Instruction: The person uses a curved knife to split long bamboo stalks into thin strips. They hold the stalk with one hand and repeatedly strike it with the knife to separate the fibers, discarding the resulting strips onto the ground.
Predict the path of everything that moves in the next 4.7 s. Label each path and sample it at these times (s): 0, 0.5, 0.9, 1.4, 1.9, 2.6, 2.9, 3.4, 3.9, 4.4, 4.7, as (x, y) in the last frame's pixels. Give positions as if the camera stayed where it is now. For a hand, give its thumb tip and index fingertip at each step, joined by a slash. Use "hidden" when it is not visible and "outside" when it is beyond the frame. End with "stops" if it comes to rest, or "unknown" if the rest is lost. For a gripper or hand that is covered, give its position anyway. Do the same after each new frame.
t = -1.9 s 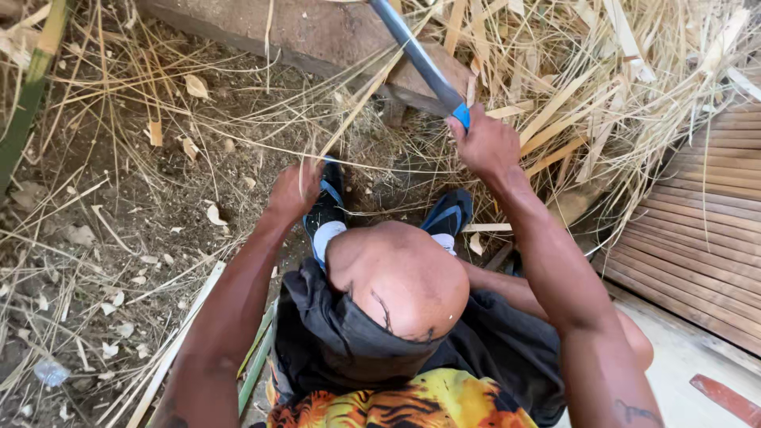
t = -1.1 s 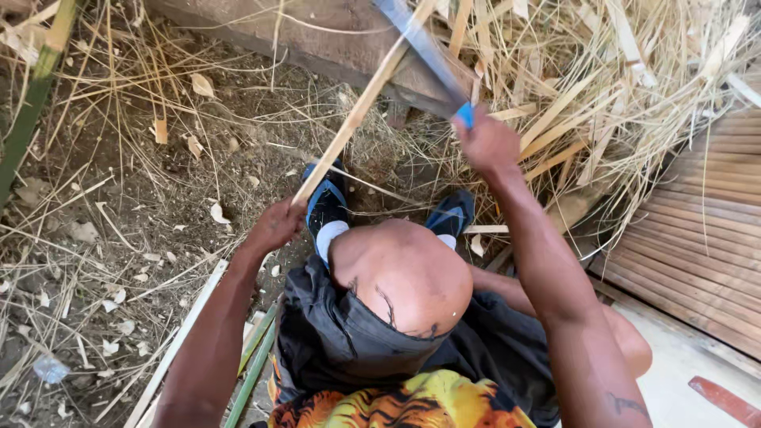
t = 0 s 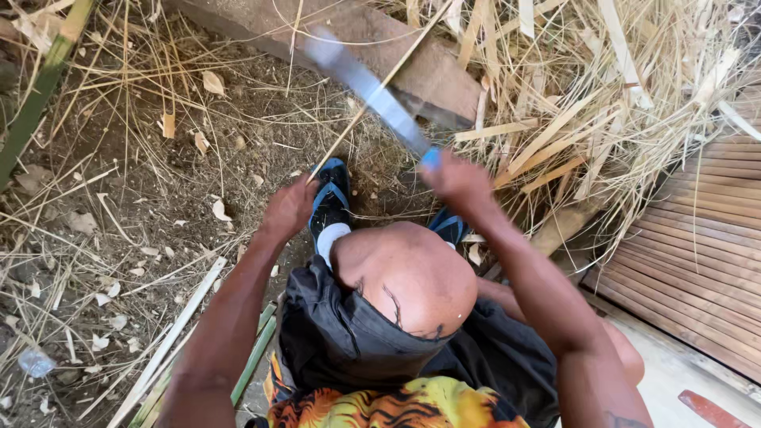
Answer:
curved knife with blue handle: (383, 105) (353, 164) (460, 66) (475, 73) (436, 76) (387, 106) (454, 67) (431, 67) (433, 77) (450, 69) (455, 69)
narrow green-backed bamboo strip: (327, 158) (317, 165) (341, 139) (312, 164) (307, 182) (321, 178) (314, 183) (313, 182) (322, 172) (326, 171) (326, 179)
left hand: (310, 181)/(305, 183) (294, 196)/(295, 202) (329, 153)/(322, 143) (301, 190)/(300, 190) (295, 204)/(288, 207) (310, 197)/(302, 209) (301, 209)/(296, 205) (296, 209)/(289, 201) (314, 197)/(310, 174) (317, 193)/(315, 180) (307, 196)/(310, 212)
right hand: (429, 165)/(446, 164) (425, 168)/(443, 163) (473, 120)/(489, 126) (492, 118)/(513, 115) (469, 147)/(479, 141) (435, 163)/(450, 161) (467, 135)/(486, 141) (456, 146)/(465, 154) (465, 137)/(485, 138) (488, 136)/(492, 140) (479, 137)/(489, 148)

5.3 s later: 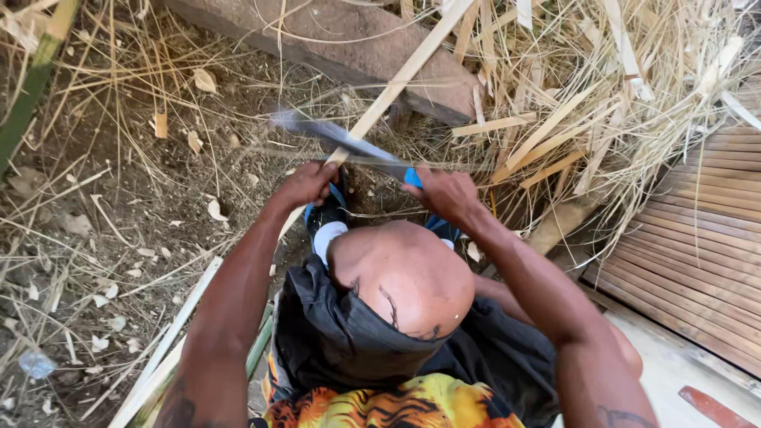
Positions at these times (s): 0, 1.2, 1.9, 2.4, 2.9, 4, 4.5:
curved knife with blue handle: (354, 146) (469, 60) (417, 75) (441, 69) (444, 74) (393, 98) (474, 65)
narrow green-backed bamboo strip: (335, 159) (295, 190) (287, 195) (290, 193) (282, 194) (310, 182) (301, 179)
left hand: (329, 167)/(328, 185) (294, 201)/(289, 201) (282, 211)/(275, 204) (279, 211)/(276, 200) (272, 211)/(269, 205) (307, 199)/(298, 179) (296, 200)/(291, 202)
right hand: (418, 175)/(433, 169) (482, 114)/(501, 120) (449, 153)/(467, 156) (463, 139)/(476, 138) (461, 143)/(476, 147) (426, 172)/(443, 171) (489, 128)/(493, 128)

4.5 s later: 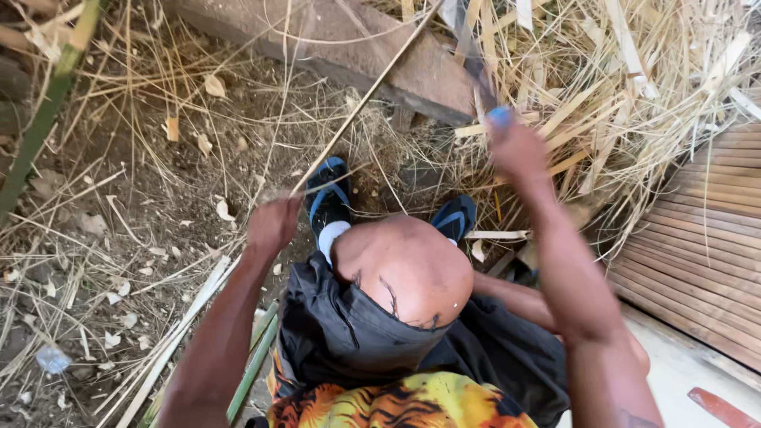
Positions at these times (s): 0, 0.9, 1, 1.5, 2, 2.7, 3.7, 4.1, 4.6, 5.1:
curved knife with blue handle: (476, 64) (455, 60) (449, 51) (361, 41) (244, 187) (278, 133) (211, 121) (208, 102) (306, 81) (464, 103)
narrow green-backed bamboo strip: (304, 178) (241, 228) (228, 245) (63, 381) outside (51, 412) outside outside outside hidden
wide green-backed bamboo strip: (50, 105) (50, 105) (50, 105) (50, 105) (50, 105) (50, 105) (50, 105) (147, 8) (206, 79) (310, 140)
left hand: (300, 199)/(295, 202) (322, 163)/(305, 134) (327, 151)/(315, 126) (254, 161)/(239, 136) (233, 281)/(220, 278) (243, 239)/(227, 225) (66, 125)/(28, 109) (65, 129)/(49, 117) (173, 168)/(153, 164) (286, 215)/(264, 224)
right hand: (491, 128)/(495, 128) (465, 130)/(484, 127) (461, 128)/(480, 123) (409, 115)/(424, 101) (322, 194)/(330, 182) (334, 177)/(344, 162) (231, 152)/(245, 146) (235, 137)/(246, 133) (341, 160)/(355, 157) (449, 177)/(456, 181)

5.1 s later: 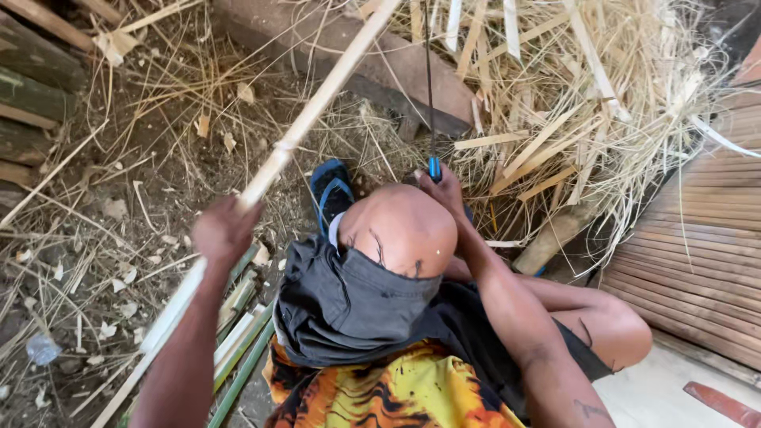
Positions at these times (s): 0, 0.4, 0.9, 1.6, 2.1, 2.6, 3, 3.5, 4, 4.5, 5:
curved knife with blue handle: (430, 107) (446, 107) (408, 85) (386, 89) (335, 149) (395, 86) (392, 76) (350, 128) (370, 105) (381, 108) (361, 111)
wide green-backed bamboo strip: (291, 140) (352, 97) (344, 135) (347, 130) (355, 117) (355, 131) (356, 116) (354, 115) (349, 125) (347, 123) (347, 131)
left hand: (264, 203)/(243, 213) (355, 118)/(339, 121) (314, 163)/(327, 178) (314, 182)/(315, 199) (320, 171)/(321, 187) (307, 209)/(304, 216) (323, 170)/(320, 190) (319, 166)/(326, 172) (326, 150)/(330, 160) (302, 181)/(301, 193) (298, 204)/(288, 213)
right hand: (419, 174)/(426, 179) (432, 169)/(437, 170) (438, 145)/(451, 142) (415, 138)/(433, 142) (398, 164)/(416, 156) (425, 121)/(445, 123) (420, 125)/(438, 125) (416, 133)/(434, 131) (411, 147)/(427, 148) (405, 144)/(425, 141) (403, 159)/(420, 153)

